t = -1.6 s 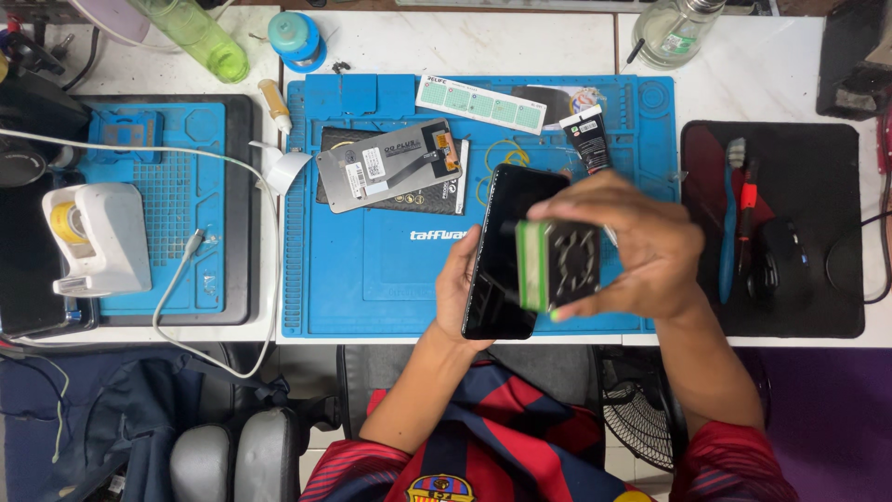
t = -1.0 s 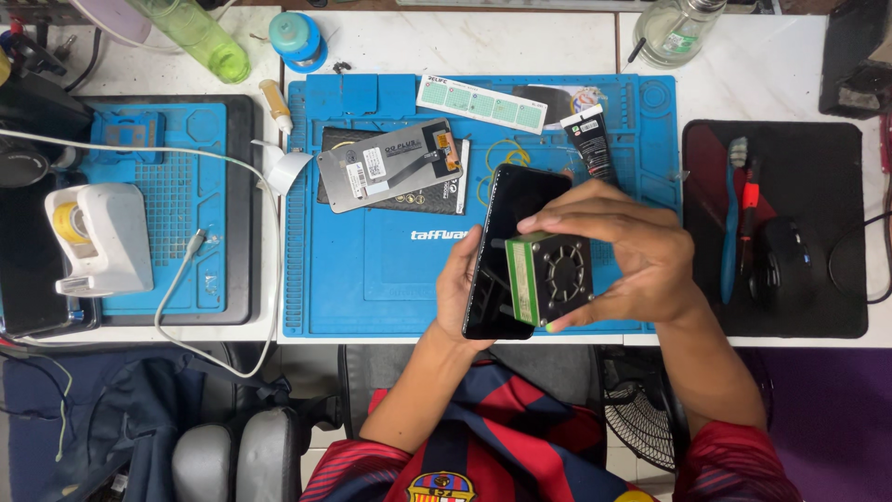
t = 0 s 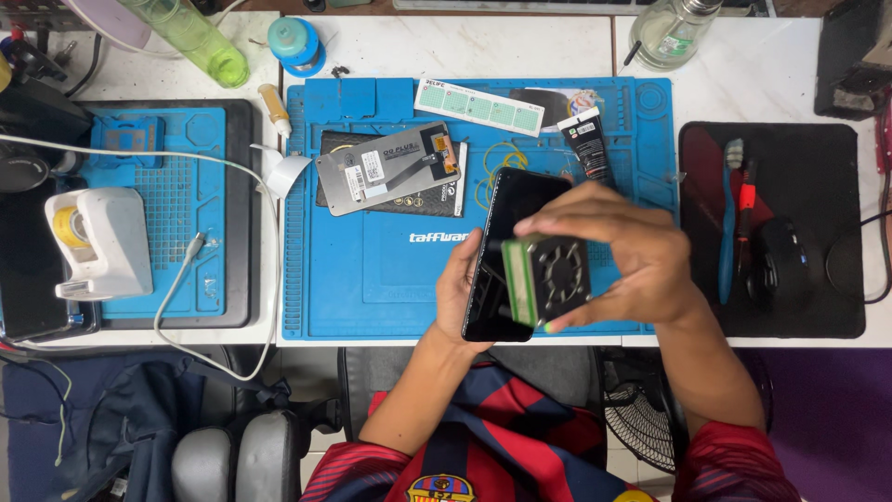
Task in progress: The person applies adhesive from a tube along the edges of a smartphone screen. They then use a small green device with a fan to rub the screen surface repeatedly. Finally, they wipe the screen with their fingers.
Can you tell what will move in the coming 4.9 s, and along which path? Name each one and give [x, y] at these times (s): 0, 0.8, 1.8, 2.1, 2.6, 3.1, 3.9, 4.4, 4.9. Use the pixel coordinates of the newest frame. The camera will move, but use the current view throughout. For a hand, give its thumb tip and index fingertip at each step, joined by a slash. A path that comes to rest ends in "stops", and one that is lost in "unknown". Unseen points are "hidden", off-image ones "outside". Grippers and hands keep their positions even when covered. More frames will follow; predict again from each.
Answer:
small green device with a black fan: [548, 280] [580, 218] [531, 326] [576, 219] [563, 250] [537, 296] [606, 206] [569, 254] [548, 278]
right hand: [549, 324]/[551, 222] [565, 272]/[592, 166] [552, 368]/[523, 276] [561, 275]/[586, 174] [556, 302]/[569, 198] [546, 340]/[536, 241] [590, 263]/[621, 159] [567, 309]/[575, 202] [550, 327]/[551, 225]

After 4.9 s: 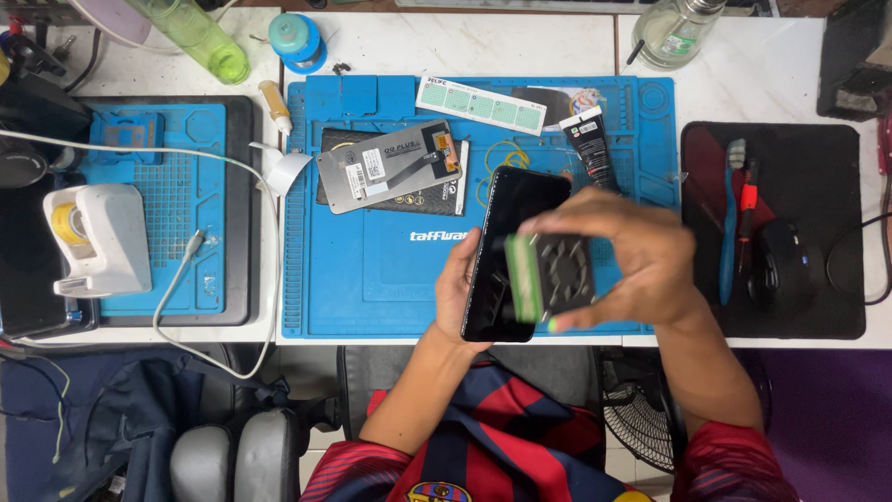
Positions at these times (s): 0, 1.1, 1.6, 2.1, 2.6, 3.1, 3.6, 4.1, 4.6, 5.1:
black smartphone: [516, 254] [523, 261] [504, 253] [528, 267] [528, 267] [525, 264] [511, 255] [521, 260] [529, 271] [525, 264]
small green device with a black fan: [551, 278] [598, 196] [549, 295] [571, 266] [609, 201] [575, 242] [547, 280] [544, 299] [590, 240] [594, 204]
left hand: [473, 227]/[524, 226] [482, 243]/[536, 235] [458, 229]/[517, 215] [504, 241]/[544, 247] [501, 249]/[556, 247] [494, 236]/[544, 243] [470, 232]/[522, 230] [484, 235]/[530, 240] [511, 244]/[552, 245] [496, 239]/[544, 241]
right hand: [552, 327]/[553, 224] [580, 249]/[619, 158] [556, 341]/[544, 249] [569, 319]/[577, 210] [590, 257]/[631, 155] [565, 289]/[586, 190] [550, 325]/[550, 228] [557, 342]/[543, 246] [585, 295]/[595, 186] [584, 256]/[613, 160]

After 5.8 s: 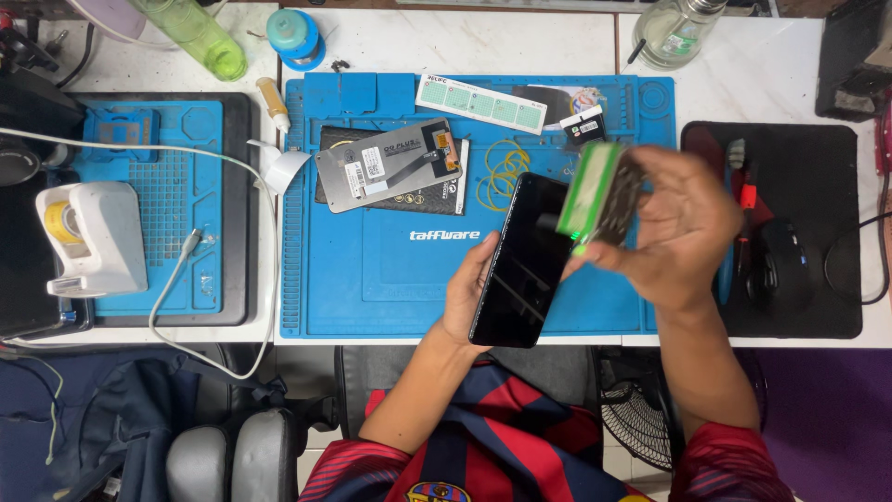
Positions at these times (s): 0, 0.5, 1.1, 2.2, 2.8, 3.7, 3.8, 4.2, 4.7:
black smartphone: [524, 261] [525, 259] [523, 254] [527, 230] [519, 230] stops
small green device with a black fan: [601, 195] [592, 227] [584, 259] [554, 245] [539, 276] [557, 240] [576, 213] [553, 234] [552, 234]
left hand: [495, 235]/[552, 234] [493, 234]/[539, 235] [486, 222]/[535, 218] [484, 214]/[530, 211] [474, 213]/[525, 206] [478, 220]/[528, 212] [477, 217]/[527, 208] [475, 217]/[523, 206] [470, 213]/[518, 205]
right hand: [585, 249]/[625, 152] [580, 281]/[606, 180] [572, 312]/[599, 208] [541, 301]/[565, 192] [532, 317]/[549, 221] [538, 289]/[580, 184] [549, 272]/[600, 167] [532, 289]/[573, 183] [527, 295]/[570, 186]

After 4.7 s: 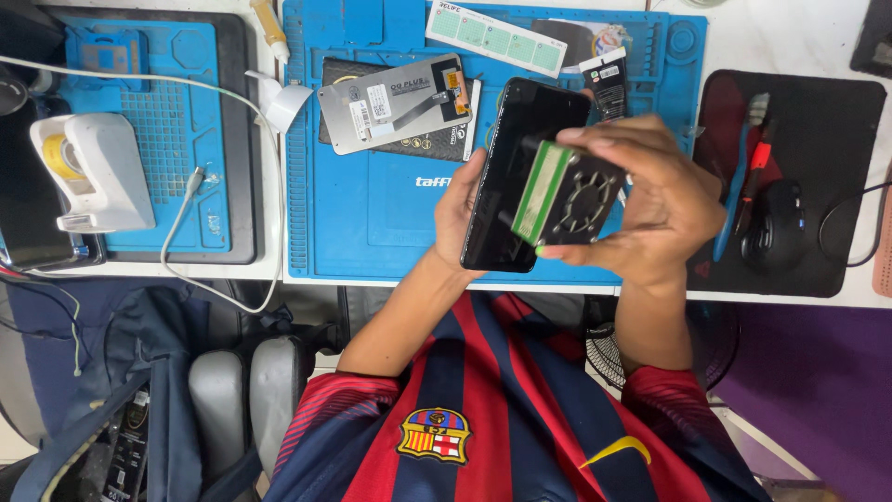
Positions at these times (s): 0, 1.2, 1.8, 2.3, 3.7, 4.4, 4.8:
small green device with a black fan: [567, 197] [547, 196] [588, 167] [564, 181] [525, 224] [566, 168] [547, 189]
left hand: [477, 153]/[529, 146] [483, 153]/[533, 155] [487, 156]/[537, 152] [487, 159]/[543, 156] [482, 159]/[539, 170] [488, 159]/[541, 155] [487, 157]/[539, 158]
right hand: [535, 255]/[592, 148] [523, 241]/[564, 142] [554, 223]/[614, 114] [539, 228]/[587, 126] [510, 264]/[535, 168] [536, 222]/[593, 118] [522, 232]/[565, 136]

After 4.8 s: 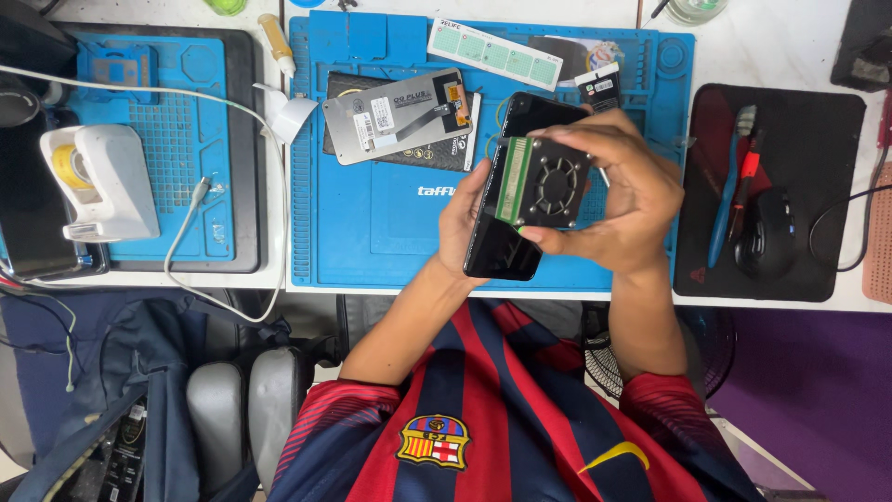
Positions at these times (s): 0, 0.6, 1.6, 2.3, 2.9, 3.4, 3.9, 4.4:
black smartphone: [524, 187] [517, 185] [530, 293] [516, 292] [520, 292] stops
small green device with a black fan: [542, 183] [585, 181] [705, 161] stops
left hand: [482, 161]/[533, 160] [480, 152]/[538, 147] [465, 262]/[591, 220] [459, 249]/[558, 245] [458, 246]/[573, 235] [463, 246]/[574, 241] [461, 246]/[569, 237] [460, 240]/[576, 240]
right hand: [519, 226]/[558, 134] [565, 218]/[615, 134] [683, 175]/[758, 142] [570, 353]/[588, 240] [589, 355]/[601, 244] [601, 367]/[610, 256] [589, 363]/[599, 257] [614, 372]/[614, 256]

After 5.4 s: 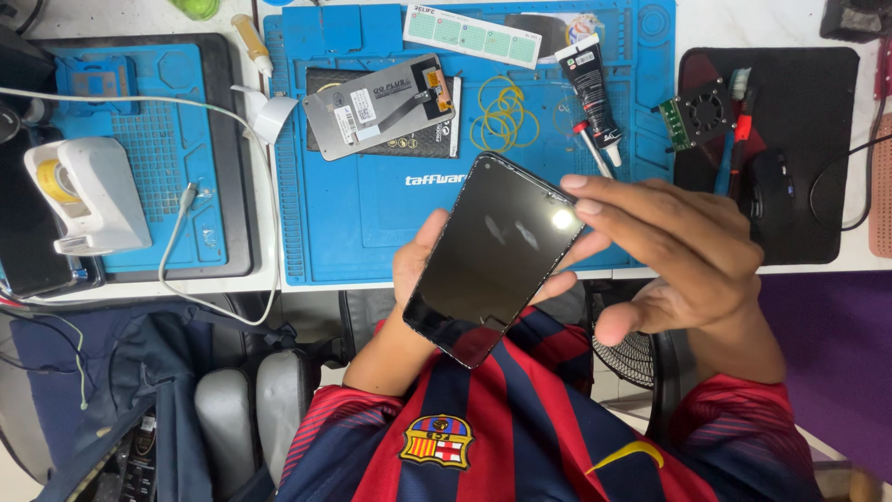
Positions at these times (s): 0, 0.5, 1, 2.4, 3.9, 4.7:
black smartphone: [493, 258] [504, 260] [498, 259] [499, 250] [499, 229] [493, 224]
left hand: [438, 199]/[537, 187] [445, 202]/[544, 195] [443, 197]/[538, 188] [444, 188]/[535, 175] [445, 179]/[529, 164] [438, 168]/[533, 151]
right hand: [600, 342]/[587, 204] [607, 340]/[607, 212] [592, 328]/[590, 206] [559, 360]/[542, 248] [572, 361]/[539, 242] [555, 384]/[517, 263]

